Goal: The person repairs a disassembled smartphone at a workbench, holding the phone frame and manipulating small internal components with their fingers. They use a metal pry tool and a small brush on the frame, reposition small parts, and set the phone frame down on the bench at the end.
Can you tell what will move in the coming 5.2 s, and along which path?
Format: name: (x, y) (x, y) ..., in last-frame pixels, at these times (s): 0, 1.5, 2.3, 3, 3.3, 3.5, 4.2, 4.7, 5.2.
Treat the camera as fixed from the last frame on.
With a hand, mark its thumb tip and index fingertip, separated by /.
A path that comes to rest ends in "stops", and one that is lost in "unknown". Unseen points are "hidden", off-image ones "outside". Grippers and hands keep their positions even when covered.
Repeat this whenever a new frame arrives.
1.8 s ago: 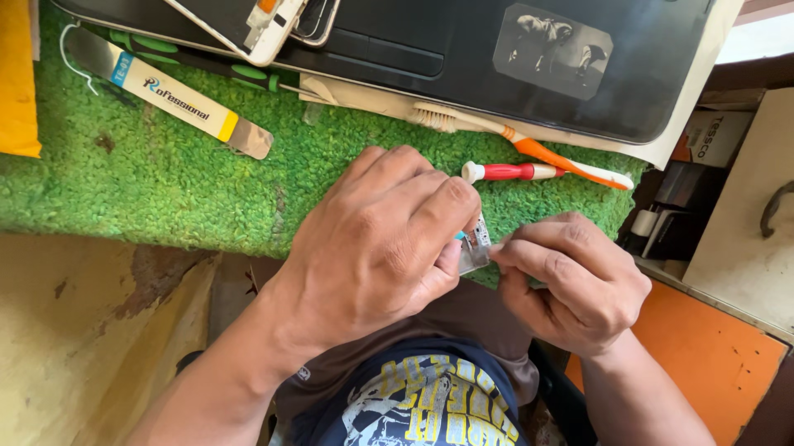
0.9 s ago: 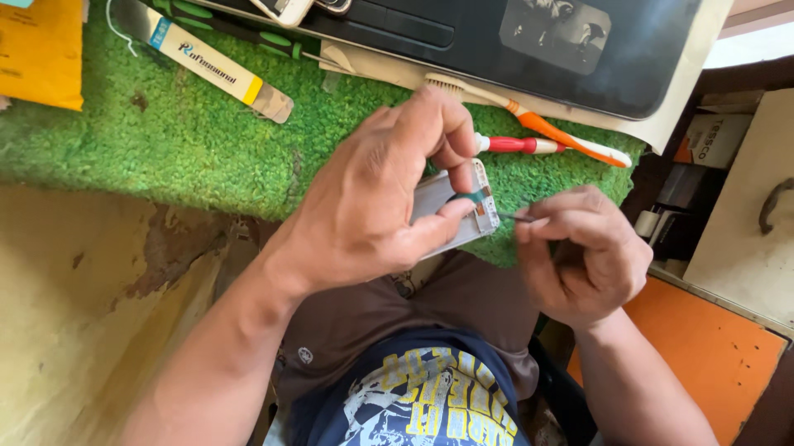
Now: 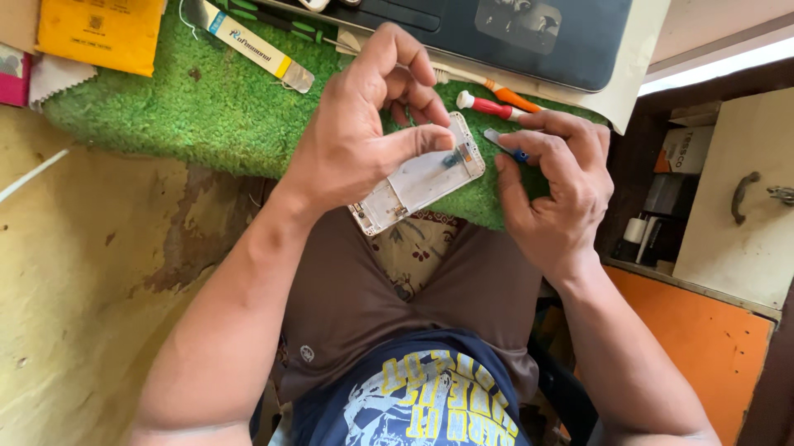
white smartphone frame: (416, 177) (471, 116) (466, 178) (476, 178) (471, 185) (468, 185) (466, 165) (468, 159) (470, 153)
small metal pry tool with blue handle: (505, 145) (516, 121) (516, 121) (516, 121) (516, 121) (516, 121) (493, 132) (477, 141) (477, 137)
left hand: (457, 141)/(422, 81) (447, 125)/(422, 66) (465, 156)/(475, 114) (479, 153)/(488, 116) (478, 160)/(486, 126) (474, 159)/(482, 125) (464, 128)/(471, 100) (464, 119)/(468, 93) (466, 115)/(469, 91)
right hand: (508, 152)/(512, 139) (461, 172)/(473, 162) (490, 163)/(497, 148) (509, 146)/(517, 135) (505, 146)/(514, 136) (500, 148)/(508, 137) (525, 120)/(535, 109) (495, 140)/(495, 119) (495, 143)/(495, 114)

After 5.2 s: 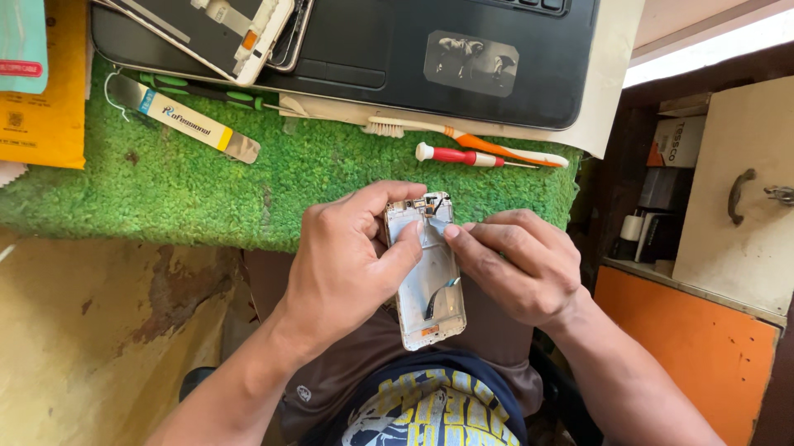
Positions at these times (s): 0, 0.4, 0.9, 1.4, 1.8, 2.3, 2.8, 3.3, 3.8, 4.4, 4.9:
right hand: (458, 248)/(451, 226) (451, 239)/(445, 220) (453, 233)/(449, 217) (451, 234)/(447, 221) (462, 252)/(450, 222) (449, 232)/(445, 218) (452, 237)/(446, 220) (455, 244)/(441, 218) (454, 216)/(452, 208) (449, 244)/(440, 218) (449, 220)/(453, 210)

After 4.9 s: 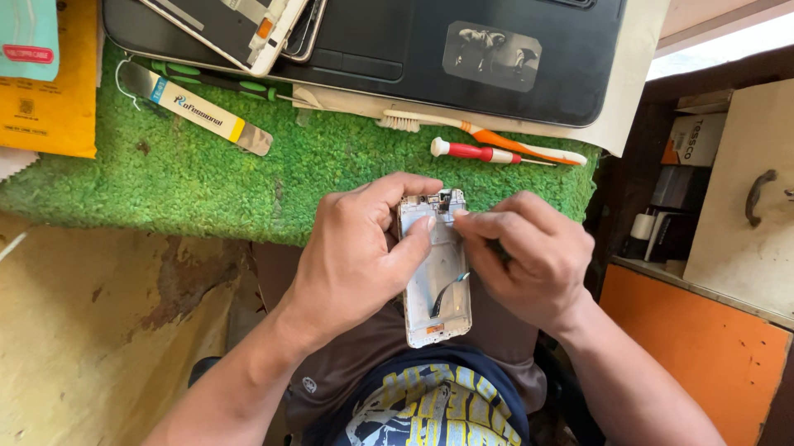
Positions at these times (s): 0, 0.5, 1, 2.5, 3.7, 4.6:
white smartphone frame: (435, 268) (434, 271) (441, 266) (473, 265) (465, 271) (456, 280)
small metal pry tool with blue handle: (450, 218) hidden hidden hidden hidden (494, 222)
left hand: (428, 224)/(431, 189) (431, 231)/(438, 192) (432, 228)/(451, 192) (469, 231)/(482, 195) (461, 232)/(473, 200) (455, 233)/(470, 203)
right hand: (465, 220)/(469, 211) (483, 206)/(471, 175) (489, 213)/(501, 186) (506, 216)/(502, 217) (497, 222)/(508, 218) (518, 258)/(506, 229)

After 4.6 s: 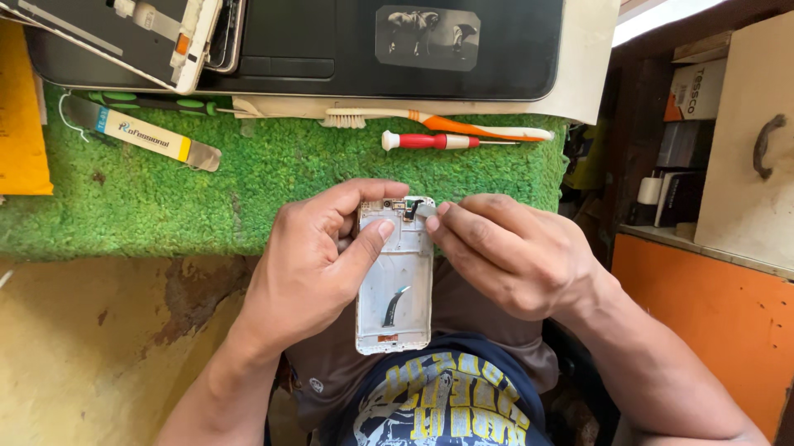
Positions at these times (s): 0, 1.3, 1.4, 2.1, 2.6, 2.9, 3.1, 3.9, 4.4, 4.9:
white smartphone frame: (395, 275) (385, 279) (386, 279) (385, 281) (381, 282) (368, 292) (365, 293) (350, 299) (354, 303) (359, 309)
small metal pry tool with blue handle: (427, 211) (422, 215) (422, 215) (425, 215) (424, 220) (421, 231) (419, 230) (410, 234) (409, 238) (418, 244)
left hand: (388, 226)/(404, 193) (384, 222)/(402, 197) (383, 220)/(402, 195) (386, 222)/(404, 196) (385, 220)/(407, 199) (382, 224)/(404, 211) (383, 223)/(408, 211) (375, 226)/(402, 215) (378, 232)/(404, 217) (383, 237)/(407, 224)
right hand: (458, 245)/(437, 217) (443, 250)/(434, 237) (444, 250)/(433, 233) (450, 245)/(444, 232) (449, 255)/(444, 246) (444, 262)/(442, 251) (438, 251)/(431, 238) (440, 243)/(420, 235) (442, 242)/(431, 236) (446, 243)/(457, 246)

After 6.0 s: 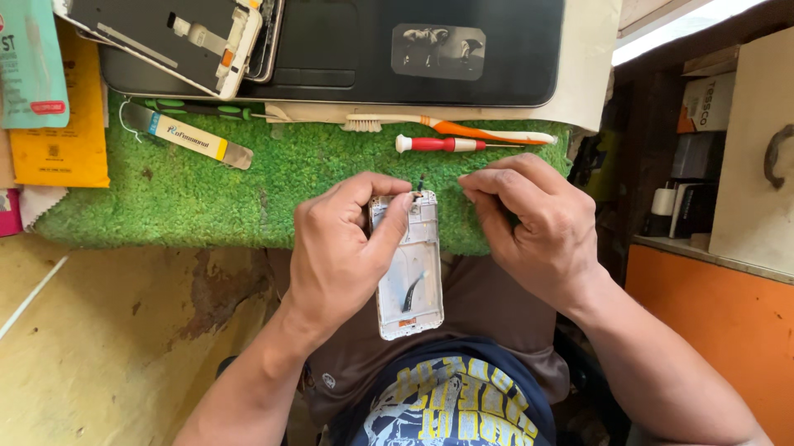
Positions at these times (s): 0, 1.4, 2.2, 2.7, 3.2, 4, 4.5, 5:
white smartphone frame: (408, 265) (409, 260) (401, 250) (394, 240) (390, 236) (391, 248) stops
small metal pry tool with blue handle: hidden hidden (413, 200) (407, 201) (397, 195) (398, 199) (395, 204) (394, 205)
left hand: (406, 200)/(401, 190) (401, 203)/(416, 174) (390, 189)/(399, 166) (380, 184)/(388, 158) (374, 183)/(382, 157) (379, 191)/(383, 166) stops
right hand: (474, 189)/(469, 177) (431, 184)/(439, 174) (438, 213)/(423, 197) (434, 214)/(412, 197) (430, 233)/(401, 194) (425, 230)/(400, 197) (420, 233)/(398, 203) (415, 230)/(400, 203)

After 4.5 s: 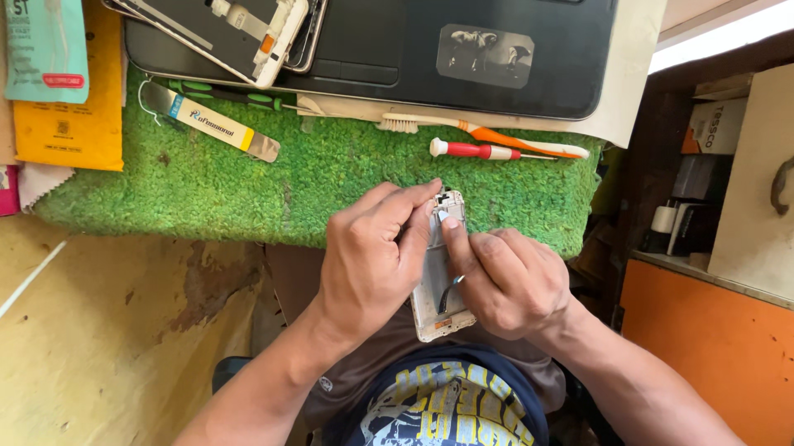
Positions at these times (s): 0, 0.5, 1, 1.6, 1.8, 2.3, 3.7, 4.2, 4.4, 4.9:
right hand: (465, 247)/(451, 217) (462, 245)/(453, 217) (462, 244)/(453, 211) (455, 244)/(451, 216) (458, 244)/(451, 211) (460, 248)/(449, 215) (470, 265)/(444, 221) (471, 268)/(449, 227) (470, 258)/(449, 230) (470, 257)/(448, 227)

